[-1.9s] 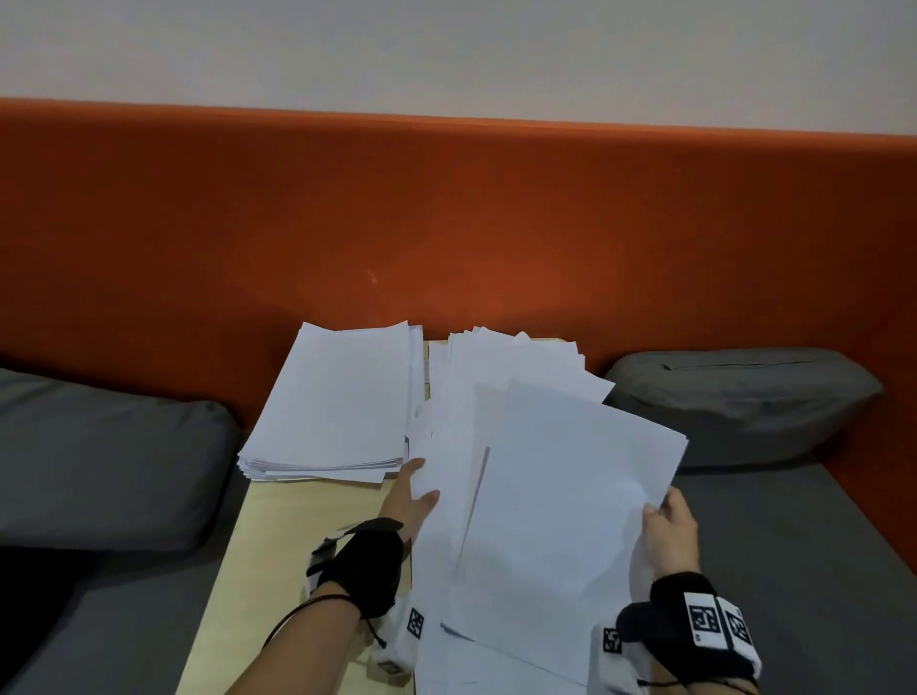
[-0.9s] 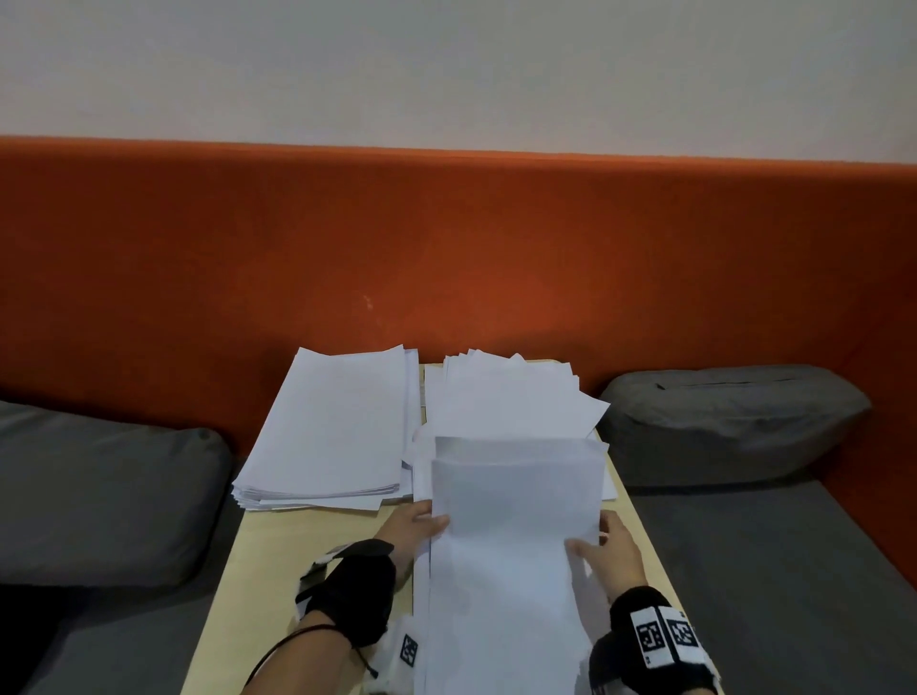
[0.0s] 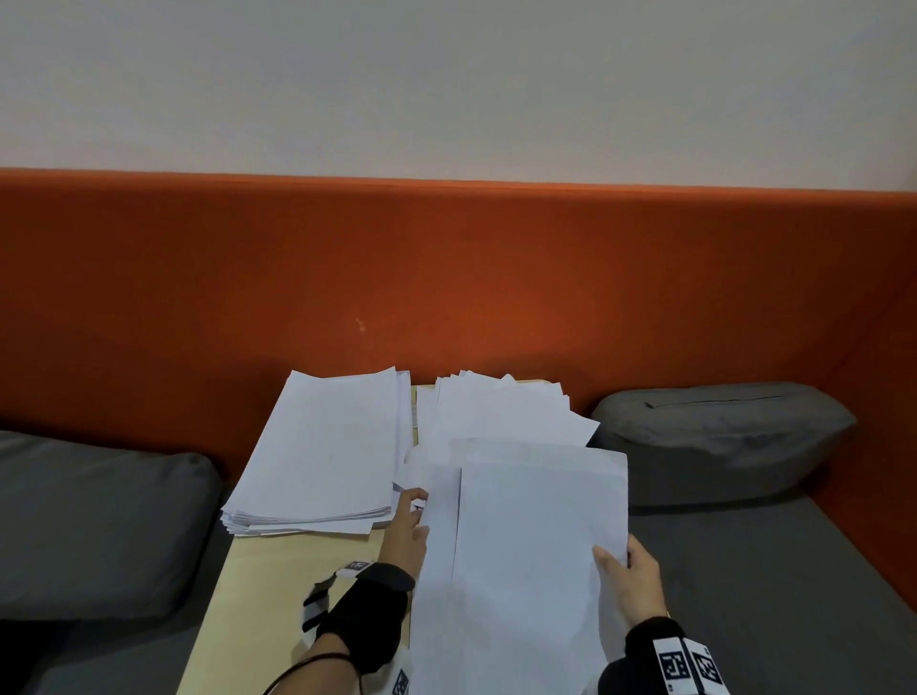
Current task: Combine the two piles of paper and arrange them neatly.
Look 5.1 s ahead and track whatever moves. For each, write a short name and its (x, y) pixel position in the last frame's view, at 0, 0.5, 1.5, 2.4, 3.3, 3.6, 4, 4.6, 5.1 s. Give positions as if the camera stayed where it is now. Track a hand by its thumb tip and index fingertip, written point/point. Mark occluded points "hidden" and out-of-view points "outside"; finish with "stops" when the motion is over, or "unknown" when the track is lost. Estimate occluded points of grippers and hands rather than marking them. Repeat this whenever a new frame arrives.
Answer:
gathered sheaf of white paper: (539, 570) (508, 573) (518, 459) (434, 456) (436, 451) (437, 454) (437, 455) (457, 489) (473, 516)
messy pile of loose white sheets: (502, 418) (502, 418) (502, 418) (502, 418) (497, 440) (510, 436) (517, 442) (537, 492) (556, 549)
left hand: (419, 535)/(436, 503) (444, 512)/(441, 503) (456, 442)/(465, 434) (386, 505)/(384, 495) (386, 504)/(372, 489) (386, 505)/(379, 490) (387, 505)/(381, 491) (383, 527)/(375, 512) (403, 553)/(408, 535)
right hand: (596, 553)/(594, 534) (572, 555)/(570, 541) (553, 466)/(556, 449) (529, 473)/(558, 470) (523, 482)/(536, 467) (520, 487)/(577, 472) (526, 488)/(572, 487) (549, 538)/(565, 517) (567, 546)/(608, 512)

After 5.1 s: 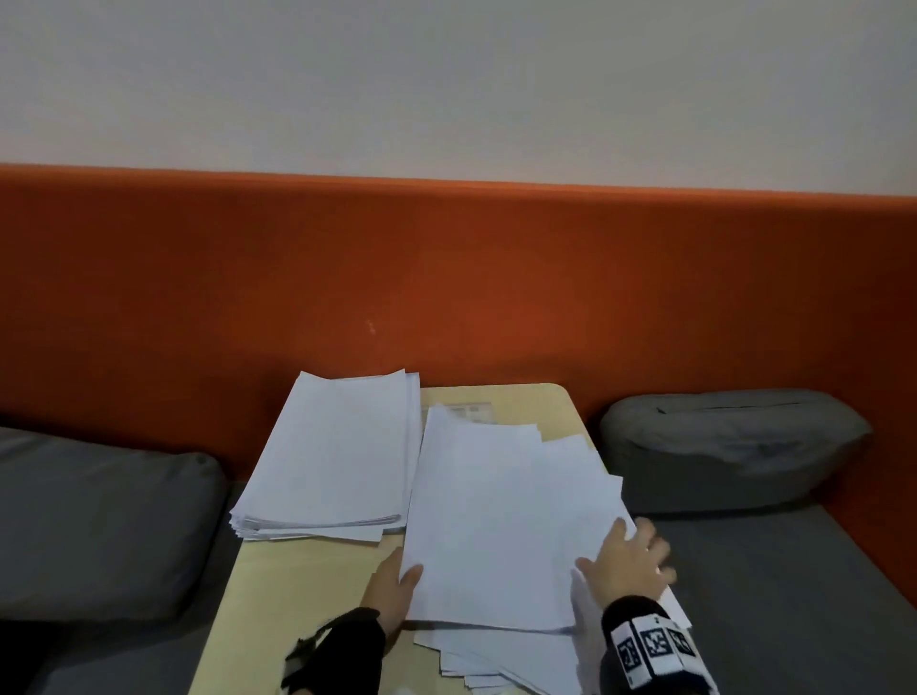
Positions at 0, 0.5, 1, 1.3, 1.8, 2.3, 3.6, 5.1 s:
gathered sheaf of white paper: (484, 523) (484, 525) (456, 503) (465, 511) (462, 511) (445, 526) (456, 526) (442, 517)
messy pile of loose white sheets: (570, 559) (573, 563) (564, 566) (567, 565) (565, 567) (550, 554) stops
left hand: (414, 560)/(418, 542) (412, 565)/(417, 548) (395, 565)/(401, 548) (398, 566)/(402, 544) (395, 566)/(402, 545) (379, 575)/(384, 555) (365, 533)/(391, 552) (383, 542)/(374, 518)
right hand: (580, 555)/(622, 521) (584, 553)/(611, 559) (567, 578)/(587, 567) (573, 575)/(585, 577) (594, 568)/(589, 556) (686, 451)/(674, 438) (528, 544)/(537, 524) (539, 529)/(559, 513)

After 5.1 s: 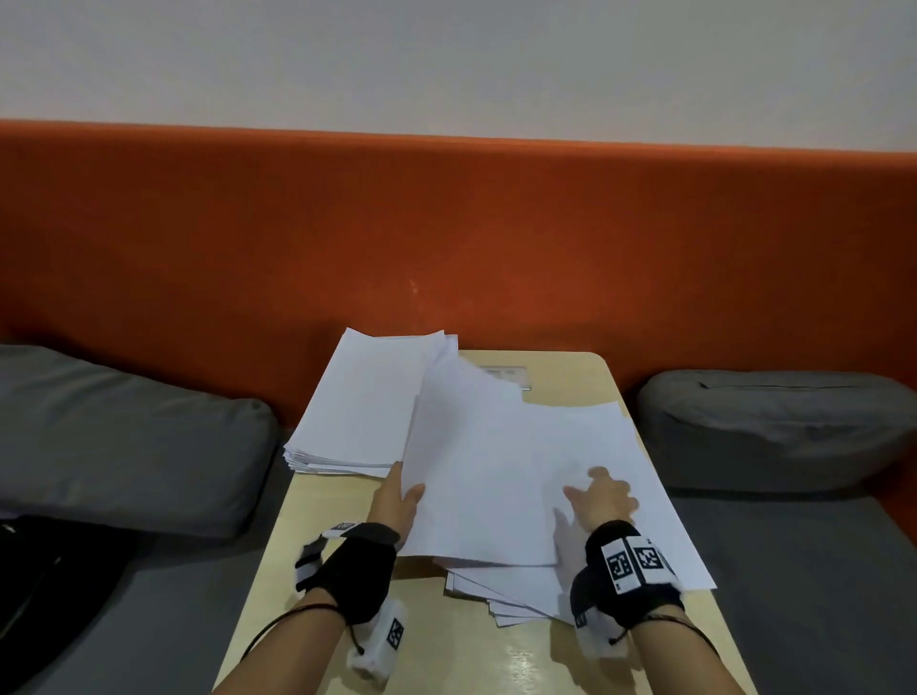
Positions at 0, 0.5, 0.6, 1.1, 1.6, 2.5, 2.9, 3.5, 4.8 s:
gathered sheaf of white paper: (476, 466) (466, 476) (466, 474) (466, 475) (459, 492) (506, 357) (500, 425) (500, 425) (472, 475)
messy pile of loose white sheets: (580, 509) (580, 509) (580, 509) (576, 508) (554, 547) stops
left hand: (420, 483)/(412, 462) (413, 499)/(398, 482) (415, 499)/(398, 482) (412, 499)/(400, 480) (401, 483)/(407, 499) (429, 410)/(419, 386) (449, 385)/(432, 369) (394, 347)/(422, 356) (417, 498)/(410, 485)
right hand: (569, 484)/(589, 472) (576, 523)/(618, 511) (576, 519)/(613, 507) (614, 492)/(617, 477) (592, 415)/(598, 401) (548, 412)/(558, 392) (544, 397)/(562, 391) (628, 352)/(577, 375) (583, 521)/(630, 503)

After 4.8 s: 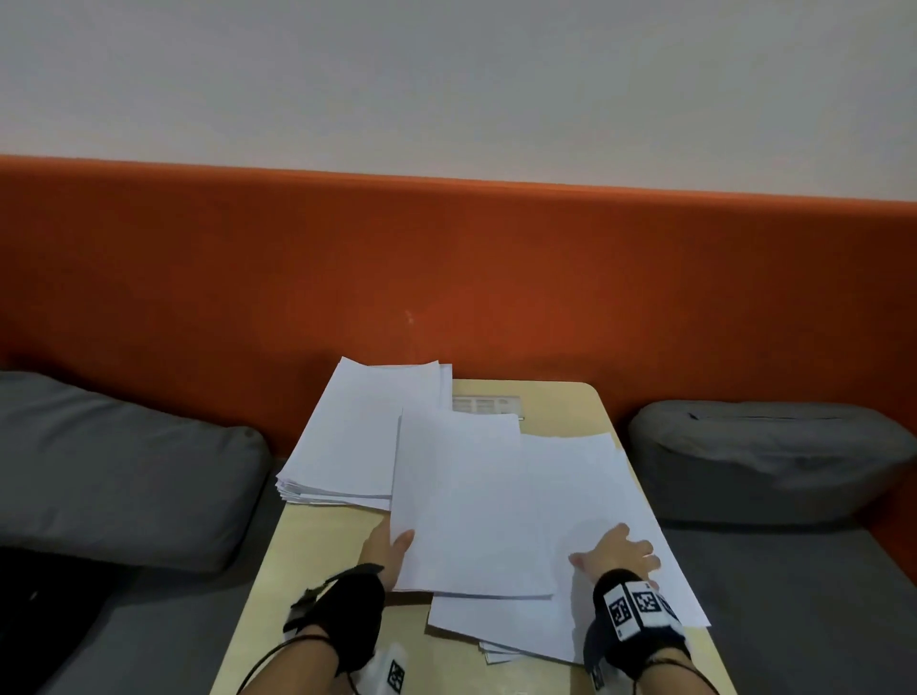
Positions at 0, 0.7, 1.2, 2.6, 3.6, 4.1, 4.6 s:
gathered sheaf of white paper: (466, 504) (467, 504) (460, 515) (461, 513) (483, 513) (509, 410) (515, 444)
left hand: (410, 528)/(402, 516) (410, 527)/(401, 514) (409, 525)/(394, 513) (420, 537)/(404, 515) (441, 518)/(426, 497) (439, 467)/(433, 441) (455, 405)/(444, 391)
right hand: (577, 553)/(623, 534) (606, 530)/(613, 511) (646, 402)/(655, 391) (630, 499)/(634, 497) (542, 522)/(547, 512) (550, 463)/(554, 448) (555, 427)/(566, 422)

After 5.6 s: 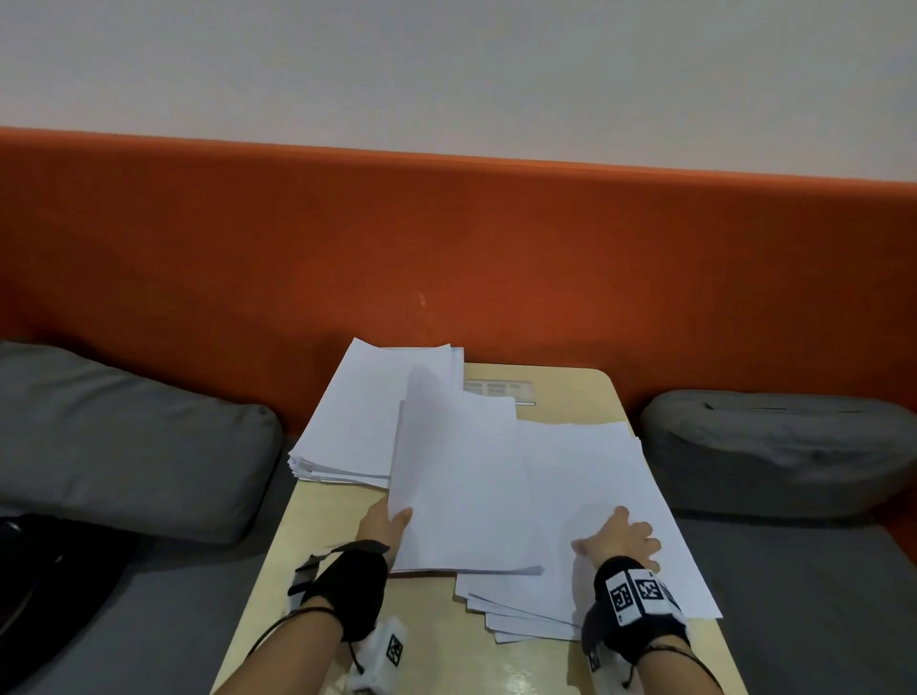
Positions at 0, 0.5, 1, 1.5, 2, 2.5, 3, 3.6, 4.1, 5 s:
gathered sheaf of white paper: (463, 483) (466, 483) (466, 481) (463, 482) (467, 478) (465, 485) (466, 482) (465, 484) (454, 495) (513, 384)
messy pile of loose white sheets: (585, 523) (585, 523) (575, 525) (563, 533) (563, 533) (563, 533) (569, 520) (586, 544) stops
left hand: (408, 510)/(402, 500) (410, 507)/(401, 501) (412, 506)/(402, 499) (411, 506)/(404, 497) (388, 492)/(387, 498) (413, 518)/(402, 499) (411, 515)/(401, 496) (412, 515)/(402, 497) (396, 494)/(389, 496) (435, 447)/(427, 420)
right hand: (578, 542)/(616, 519) (577, 543)/(640, 533) (590, 550)/(617, 520) (669, 440)/(653, 401) (589, 462)/(584, 448) (570, 524)/(593, 510) (577, 537)/(611, 518) (647, 470)/(648, 450) (590, 435)/(602, 413) (544, 438)/(550, 421)

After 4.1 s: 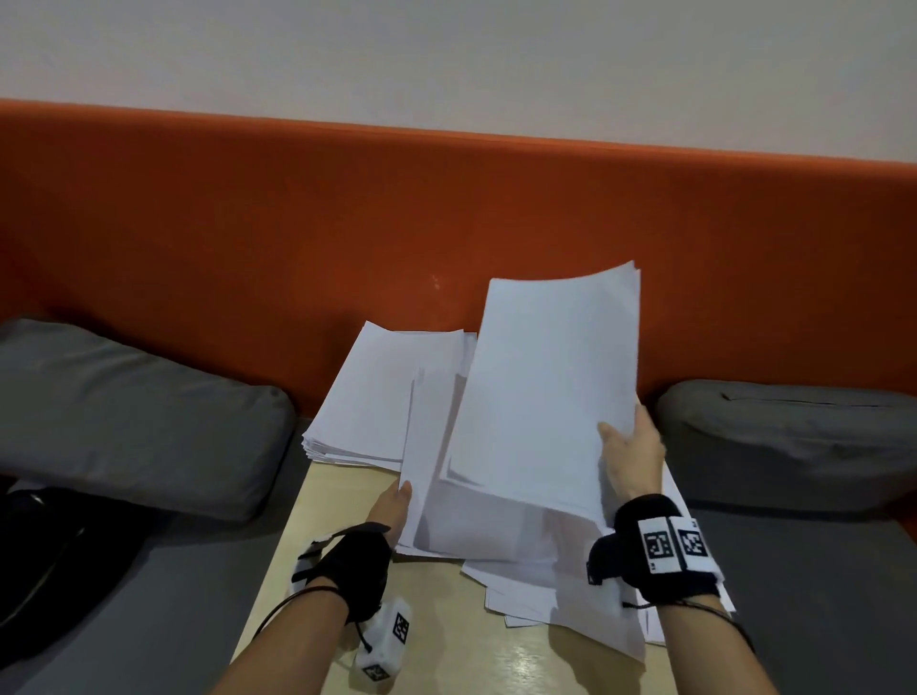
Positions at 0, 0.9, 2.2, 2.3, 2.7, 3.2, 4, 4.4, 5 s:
gathered sheaf of white paper: (467, 480) (530, 371) (534, 436) (510, 451) (480, 479) (480, 479) (476, 479) (467, 484) (475, 474)
messy pile of loose white sheets: (585, 547) (585, 547) (585, 547) (585, 547) (585, 547) (613, 527) (600, 537) stops
left hand: (409, 478)/(402, 480) (451, 433)/(442, 406) (469, 476)/(466, 463) (452, 479)/(449, 467) (429, 496)/(425, 490) (429, 496)/(424, 490) (435, 484)/(419, 481) (397, 452)/(420, 476) (413, 488)/(401, 468)
right hand: (608, 424)/(621, 402) (561, 426)/(567, 409) (579, 435)/(584, 432) (588, 459)/(598, 459) (592, 537)/(641, 523) (600, 541)/(638, 530) (673, 419)/(673, 380) (600, 432)/(609, 412) (608, 528)/(654, 519)

